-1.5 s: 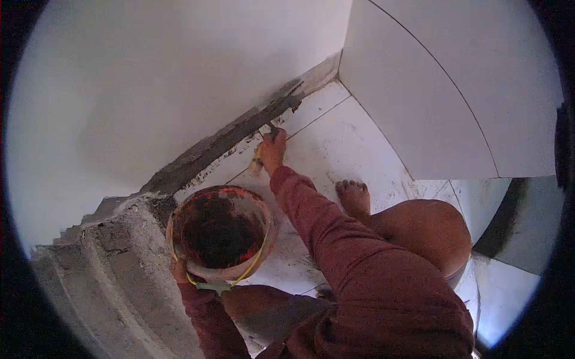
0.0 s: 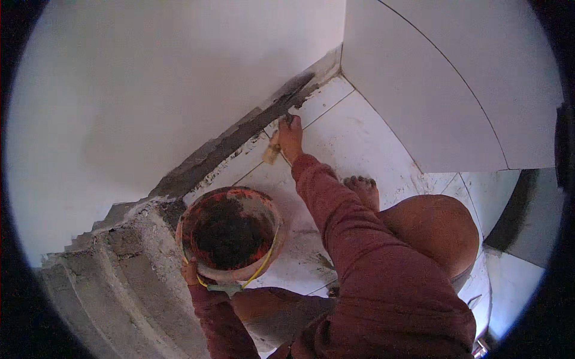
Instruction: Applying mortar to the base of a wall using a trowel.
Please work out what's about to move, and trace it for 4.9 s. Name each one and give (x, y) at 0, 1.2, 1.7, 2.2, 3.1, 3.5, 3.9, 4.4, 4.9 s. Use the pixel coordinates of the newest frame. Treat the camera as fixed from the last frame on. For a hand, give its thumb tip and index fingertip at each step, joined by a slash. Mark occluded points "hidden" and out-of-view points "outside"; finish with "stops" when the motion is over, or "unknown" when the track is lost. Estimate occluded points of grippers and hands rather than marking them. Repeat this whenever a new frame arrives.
trowel with wooden handle: (287, 115) (292, 112) (279, 121) (292, 118) (309, 103) (309, 102) (316, 98) (312, 99) (323, 100)
left hand: (191, 260)/(187, 258) (191, 246)/(194, 243) (197, 262)/(197, 260) unknown
right hand: (281, 121)/(284, 120) (295, 117)/(297, 115) (276, 136)/(279, 134) (286, 129)/(287, 130) (302, 111)/(301, 111) (300, 111)/(302, 108) (308, 107)/(310, 104) (307, 108)/(308, 108) (322, 116)/(326, 113)

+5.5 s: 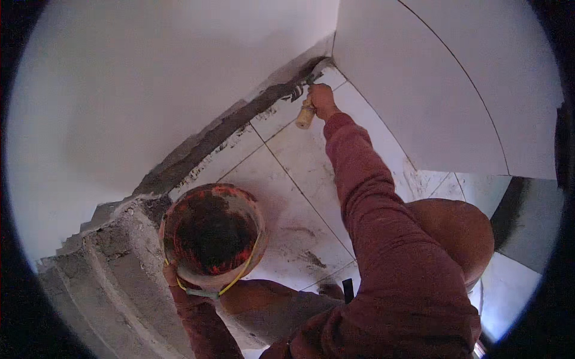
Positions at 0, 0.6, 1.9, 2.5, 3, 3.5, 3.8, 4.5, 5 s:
orange mortar bucket with yellow handle: (213, 236) (211, 235) (228, 225) (229, 224) (227, 229) stops
trowel with wooden handle: (309, 83) (302, 78) (350, 90) (340, 78) (344, 83) (347, 80) (348, 76) (342, 86) (348, 88)
left hand: (180, 261)/(179, 261) (177, 261)/(175, 262) (188, 244)/(189, 246) (188, 240)/(187, 243) (185, 250)/(186, 253) (182, 250)/(183, 250) (183, 248)/(182, 248) (182, 249)/(179, 247) (179, 248)/(178, 244)
right hand: (308, 100)/(311, 99) (299, 100)/(298, 93) (330, 115)/(333, 111) (329, 106)/(331, 101) (330, 102)/(332, 101) (350, 105)/(352, 97) (350, 100)/(353, 92) (342, 113)/(347, 106) (348, 115)/(354, 105)

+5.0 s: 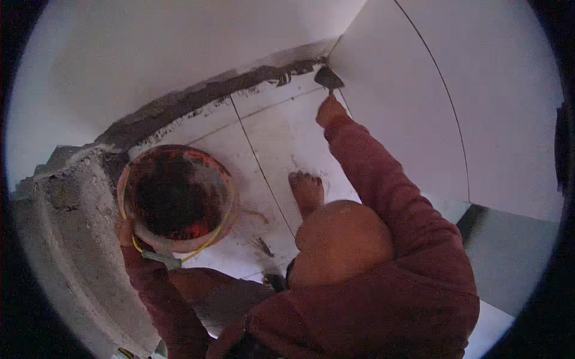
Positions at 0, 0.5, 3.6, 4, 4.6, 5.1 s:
orange mortar bucket with yellow handle: (179, 198) (177, 198) hidden hidden (172, 211) (175, 217)
trowel with wooden handle: (331, 87) (331, 79) (189, 186) (189, 186) (190, 185) (218, 153)
left hand: (128, 210)/(127, 206) (135, 221)/(134, 215) unknown
right hand: (326, 112)/(334, 105) (330, 97)/(334, 94) (322, 108)/(322, 104) (233, 151)/(225, 137) (247, 176)/(234, 164) (249, 132)/(241, 129)

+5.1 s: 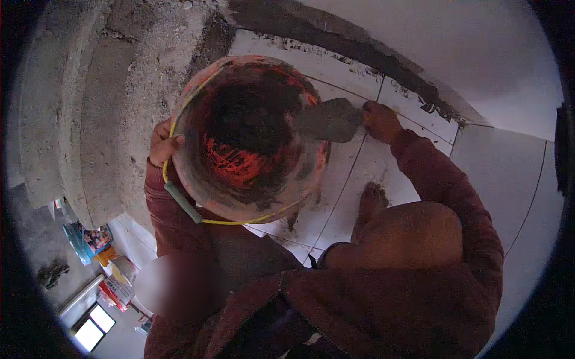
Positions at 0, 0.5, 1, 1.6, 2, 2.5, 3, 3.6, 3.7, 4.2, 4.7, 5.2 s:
orange mortar bucket with yellow handle: (249, 139) (242, 141) (253, 138) (284, 141) (285, 152) (269, 138) (258, 123) (257, 123) (255, 123) (258, 122) (238, 118) (250, 123)
trowel with wooden handle: (346, 120) (336, 102) (403, 114) (388, 159) (371, 129) (413, 168) (432, 139) (439, 132) (443, 135) (442, 118) stops
left hand: (181, 138)/(189, 122) (180, 140)/(187, 124) (185, 140)/(186, 134) (240, 155)/(237, 156) (258, 180)/(259, 174) (207, 145)/(211, 134) (192, 119)/(197, 104) (184, 119)/(192, 106) (184, 119)/(192, 106) (187, 112)/(192, 102) (171, 116)/(174, 109) (184, 113)/(189, 102)
right hand: (371, 122)/(367, 113) (368, 129)/(365, 124) (413, 144)/(413, 144) (398, 179)/(397, 171) (387, 144)/(389, 138) (398, 183)/(405, 173) (403, 140)/(405, 142) (403, 123)/(406, 125) (409, 125)/(411, 127) (414, 109)/(418, 111) (407, 116)/(414, 117) (412, 114)/(415, 113)

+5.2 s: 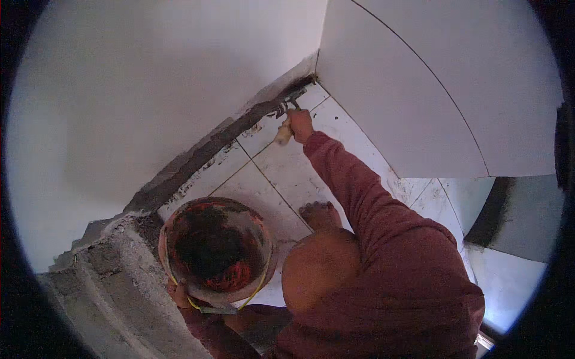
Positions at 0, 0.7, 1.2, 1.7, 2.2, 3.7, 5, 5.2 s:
trowel with wooden handle: (294, 102) (289, 103) (298, 99) (295, 96) (293, 95) (271, 112) (263, 191) (266, 196)
left hand: (180, 279)/(177, 272) (164, 288)/(163, 282) (183, 285)/(178, 279) (182, 285)/(179, 277) (185, 288)/(180, 282) (184, 284)/(181, 279) (200, 285)/(188, 270) (208, 284)/(195, 270)
right hand: (287, 123)/(287, 119) (282, 125)/(283, 119) (289, 124)/(291, 119) (288, 118)/(288, 113) (286, 116)/(288, 112) (257, 127)/(263, 121) (285, 206)/(286, 202) (287, 214)/(280, 205)

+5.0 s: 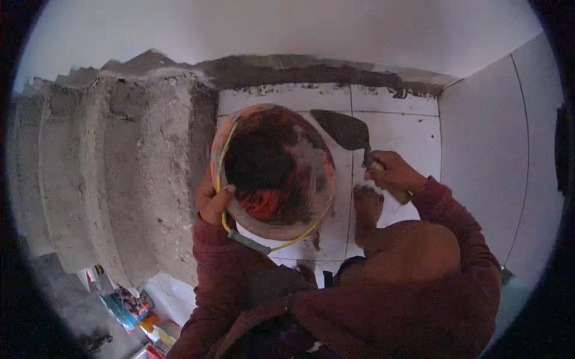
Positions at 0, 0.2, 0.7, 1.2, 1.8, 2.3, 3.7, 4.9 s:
orange mortar bucket with yellow handle: (272, 171) (277, 173) (277, 175) (277, 182) (275, 178) (260, 176) (249, 207) (240, 223)
trowel with wooden handle: (359, 144) (358, 149) (353, 157) (334, 154) (326, 147) (343, 129) (256, 99) (257, 118)
left hand: (228, 189)/(223, 166) (243, 194)/(236, 170) (257, 197)/(255, 173) (266, 204)/(268, 182) (264, 206)/(265, 179) (223, 199)/(224, 182) (229, 258)/(220, 240) (232, 267)/(221, 256)
right hand: (369, 170)/(368, 168) (365, 178)/(363, 166) (374, 174)/(377, 164) (352, 172)/(353, 163) (343, 158)/(344, 147) (366, 128)/(375, 138) (271, 114)/(272, 107) (278, 127)/(273, 120)

